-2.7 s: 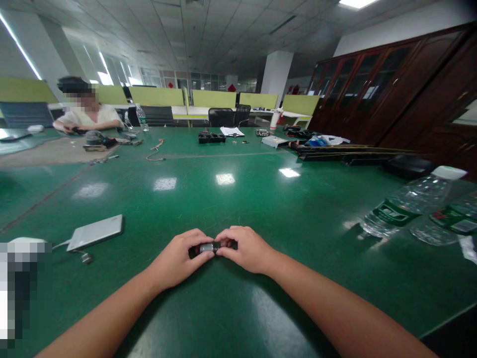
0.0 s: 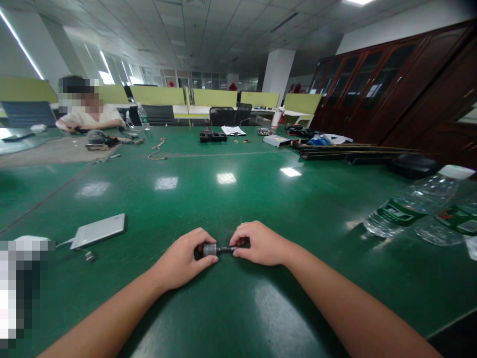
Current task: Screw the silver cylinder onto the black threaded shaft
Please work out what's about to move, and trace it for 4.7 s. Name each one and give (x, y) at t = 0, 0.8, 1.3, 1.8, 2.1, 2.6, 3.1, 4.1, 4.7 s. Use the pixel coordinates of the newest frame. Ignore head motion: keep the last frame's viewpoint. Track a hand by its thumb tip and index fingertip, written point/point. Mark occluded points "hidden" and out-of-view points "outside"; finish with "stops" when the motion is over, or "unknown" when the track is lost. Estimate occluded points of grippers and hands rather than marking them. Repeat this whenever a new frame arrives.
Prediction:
black threaded shaft piece: (240, 246) (244, 244) (246, 241) (245, 242) (244, 242) (231, 245) (230, 246) (233, 246) (236, 243)
right hand: (235, 254)/(232, 251) (239, 252)/(234, 249) (245, 247)/(240, 244) (243, 249)/(237, 246) (242, 249)/(237, 246) (222, 252)/(219, 247) (221, 254)/(217, 248) (225, 252)/(220, 249) (229, 250)/(224, 246)

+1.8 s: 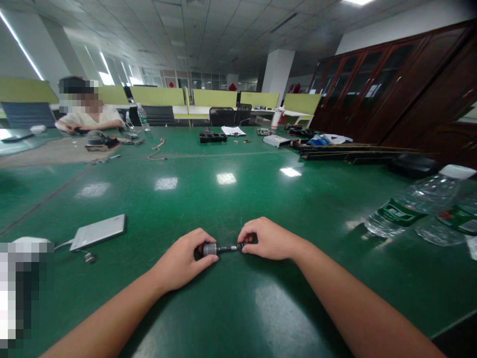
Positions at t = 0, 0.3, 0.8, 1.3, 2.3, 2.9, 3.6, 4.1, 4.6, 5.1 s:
silver cylinder with black ends: (210, 249) (210, 249) (212, 248) (212, 248) (213, 249) (214, 246) (219, 236) (214, 236) (214, 240) (212, 240)
black threaded shaft piece: (246, 243) (245, 243) (231, 246) (231, 247) (233, 247) (236, 244) (241, 236) (239, 235) (243, 237) (246, 235)
left hand: (216, 257)/(217, 250) (216, 257)/(217, 249) (218, 252)/(220, 247) (218, 256)/(221, 247) (219, 256)/(221, 248) (221, 253)/(222, 245) (224, 242)/(227, 236) (218, 243)/(223, 236) stops
right hand: (244, 250)/(238, 247) (243, 250)/(238, 247) (223, 253)/(219, 248) (222, 255)/(217, 249) (226, 253)/(221, 250) (230, 251)/(225, 247) (235, 245)/(233, 238) (232, 243)/(231, 239) (237, 244)/(235, 241) (243, 239)/(241, 237)

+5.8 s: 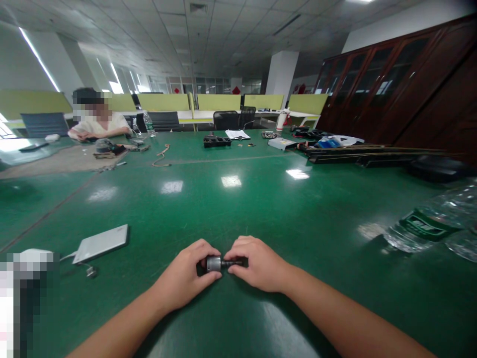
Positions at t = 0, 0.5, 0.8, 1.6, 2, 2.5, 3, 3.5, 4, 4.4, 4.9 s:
black threaded shaft piece: (237, 263) (238, 262) (236, 264) (236, 262) (236, 263) (237, 263) (240, 261) (243, 260) (248, 259) (251, 257) (237, 261)
right hand: (231, 270)/(225, 264) (228, 270)/(224, 266) (227, 271)/(223, 264) (227, 270)/(225, 265) (229, 270)/(226, 265) (231, 269)/(227, 265) (232, 270)/(230, 265) (235, 269)/(233, 264) (242, 266)/(240, 262) (248, 262)/(246, 259) (231, 269)/(225, 262)

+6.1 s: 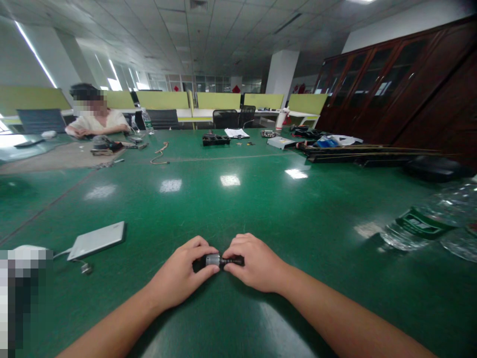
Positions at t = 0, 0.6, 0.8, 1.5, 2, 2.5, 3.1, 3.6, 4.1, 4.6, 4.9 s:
black threaded shaft piece: (234, 261) (236, 260) (236, 260) (242, 258) (250, 254) (237, 258) (235, 259) (233, 260) (234, 260) (237, 260) (239, 261)
right hand: (225, 267)/(222, 264) (227, 271)/(226, 264) (227, 270)/(228, 265) (234, 269)/(234, 266) (246, 262)/(245, 260) (233, 265)/(226, 259) (228, 266)/(222, 262) (225, 268)/(221, 264) (225, 268)/(222, 265) (229, 269)/(225, 265) (232, 268)/(228, 266)

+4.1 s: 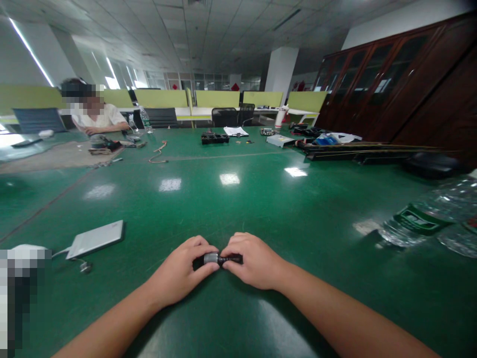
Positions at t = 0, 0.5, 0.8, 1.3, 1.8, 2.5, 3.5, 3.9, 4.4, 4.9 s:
black threaded shaft piece: (233, 258) (235, 258) (237, 258) (241, 256) (244, 256) (242, 255) (231, 259) (232, 258) (234, 258) (238, 258)
right hand: (224, 265)/(220, 262) (227, 267)/(223, 262) (230, 265)/(226, 263) (234, 265)/(230, 263) (240, 264)/(234, 261) (237, 264)/(229, 255) (222, 266)/(218, 261) (223, 265)/(219, 262) (224, 266)/(220, 262) (230, 267)/(226, 264)

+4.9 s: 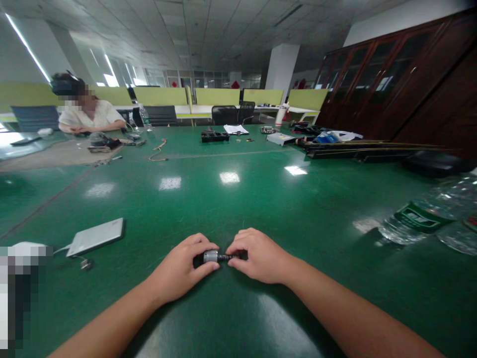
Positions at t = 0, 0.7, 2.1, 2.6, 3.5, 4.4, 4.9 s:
black threaded shaft piece: (238, 255) (250, 251) (231, 258) (233, 257) (236, 257) (243, 256) (249, 251)
right hand: (230, 264)/(226, 261) (248, 258)/(242, 254) (223, 265)/(219, 261) (225, 265)/(221, 261) (230, 266)/(225, 263) (237, 265)/(233, 262) (246, 257)/(242, 254)

